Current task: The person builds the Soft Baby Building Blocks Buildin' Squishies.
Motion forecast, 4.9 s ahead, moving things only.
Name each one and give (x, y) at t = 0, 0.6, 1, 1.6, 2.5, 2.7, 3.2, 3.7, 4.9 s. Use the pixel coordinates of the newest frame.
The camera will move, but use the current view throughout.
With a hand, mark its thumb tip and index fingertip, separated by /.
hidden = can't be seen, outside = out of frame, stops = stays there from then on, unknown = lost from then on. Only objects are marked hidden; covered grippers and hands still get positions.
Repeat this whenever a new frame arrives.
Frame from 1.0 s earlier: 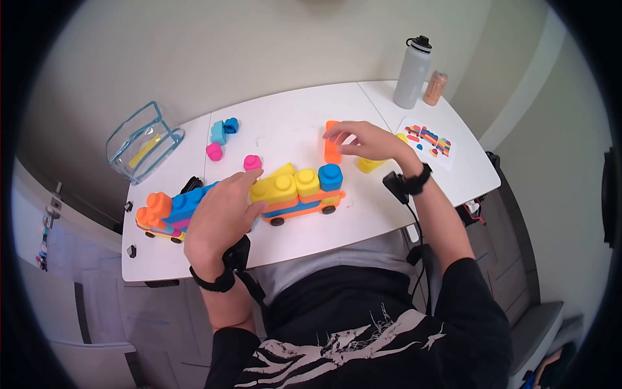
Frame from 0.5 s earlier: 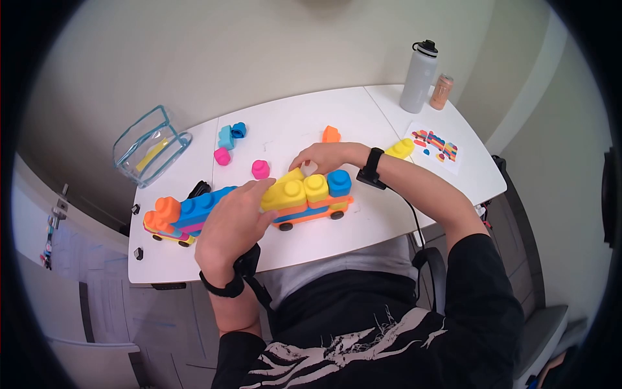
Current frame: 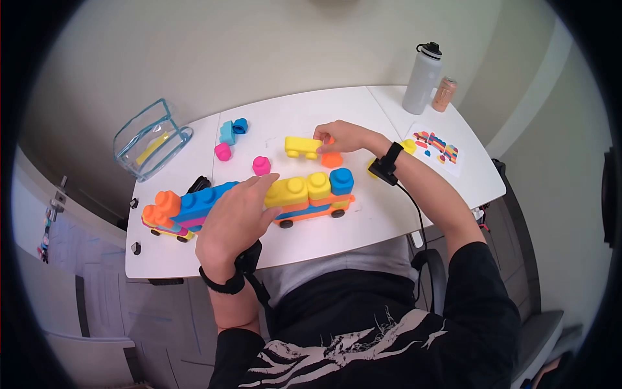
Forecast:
long yellow four-stud block: (394, 157) (389, 160) (393, 155) (342, 172) (297, 188) (299, 189) (351, 174) (406, 157) (438, 149)
multicolored toy block train: (251, 204) (251, 204) (251, 204) (251, 204) (251, 204) (252, 206) (275, 199) (314, 190) (327, 187)
light blue two-stud block: (226, 133) (226, 133) (226, 133) (226, 133) (226, 133) (226, 133) (226, 133) (226, 133) (221, 112)
left hand: (274, 207)/(272, 174) (273, 208)/(272, 171) (273, 206)/(272, 172) (260, 190)/(259, 154) (256, 199)/(264, 172) (257, 200)/(267, 176) (285, 206)/(288, 173) (179, 149)/(178, 141) (215, 116)/(211, 102)
right hand: (318, 151)/(317, 142) (404, 150)/(385, 135) (410, 158)/(398, 143) (343, 170)/(339, 142) (332, 181)/(328, 157) (337, 183)/(330, 158) (380, 172)/(375, 147) (430, 163)/(427, 139) (438, 160)/(438, 131)

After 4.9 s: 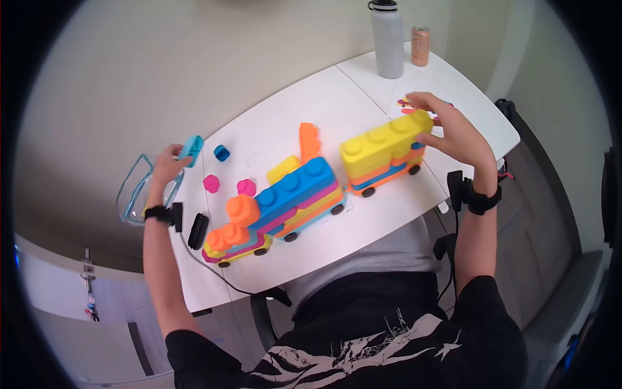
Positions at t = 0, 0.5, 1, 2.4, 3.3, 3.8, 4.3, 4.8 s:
multicolored toy block train: (299, 202) (315, 200) (320, 202) (300, 201) (300, 205) (323, 205) (315, 202) (307, 185)
light blue two-stud block: (191, 151) (344, 134) (385, 123) (391, 119) (379, 125) (388, 120) (397, 115) (405, 111)
pink single-stud block: (211, 183) (211, 183) (211, 183) (211, 183) (207, 103) (401, 104) (409, 113) (430, 100)
left hand: (188, 157)/(180, 144) (333, 174)/(342, 102) (372, 147)/(397, 98) (190, 181)/(187, 176) (213, 112)/(204, 78) (424, 110)/(418, 80) (410, 126)/(404, 105) (419, 178)/(418, 143)
right hand: (421, 133)/(409, 98) (415, 135)/(405, 107) (414, 137)/(405, 106) (421, 130)/(412, 101) (416, 131)/(412, 109) (414, 133)/(409, 100) (414, 135)/(407, 94) (432, 123)/(425, 93)

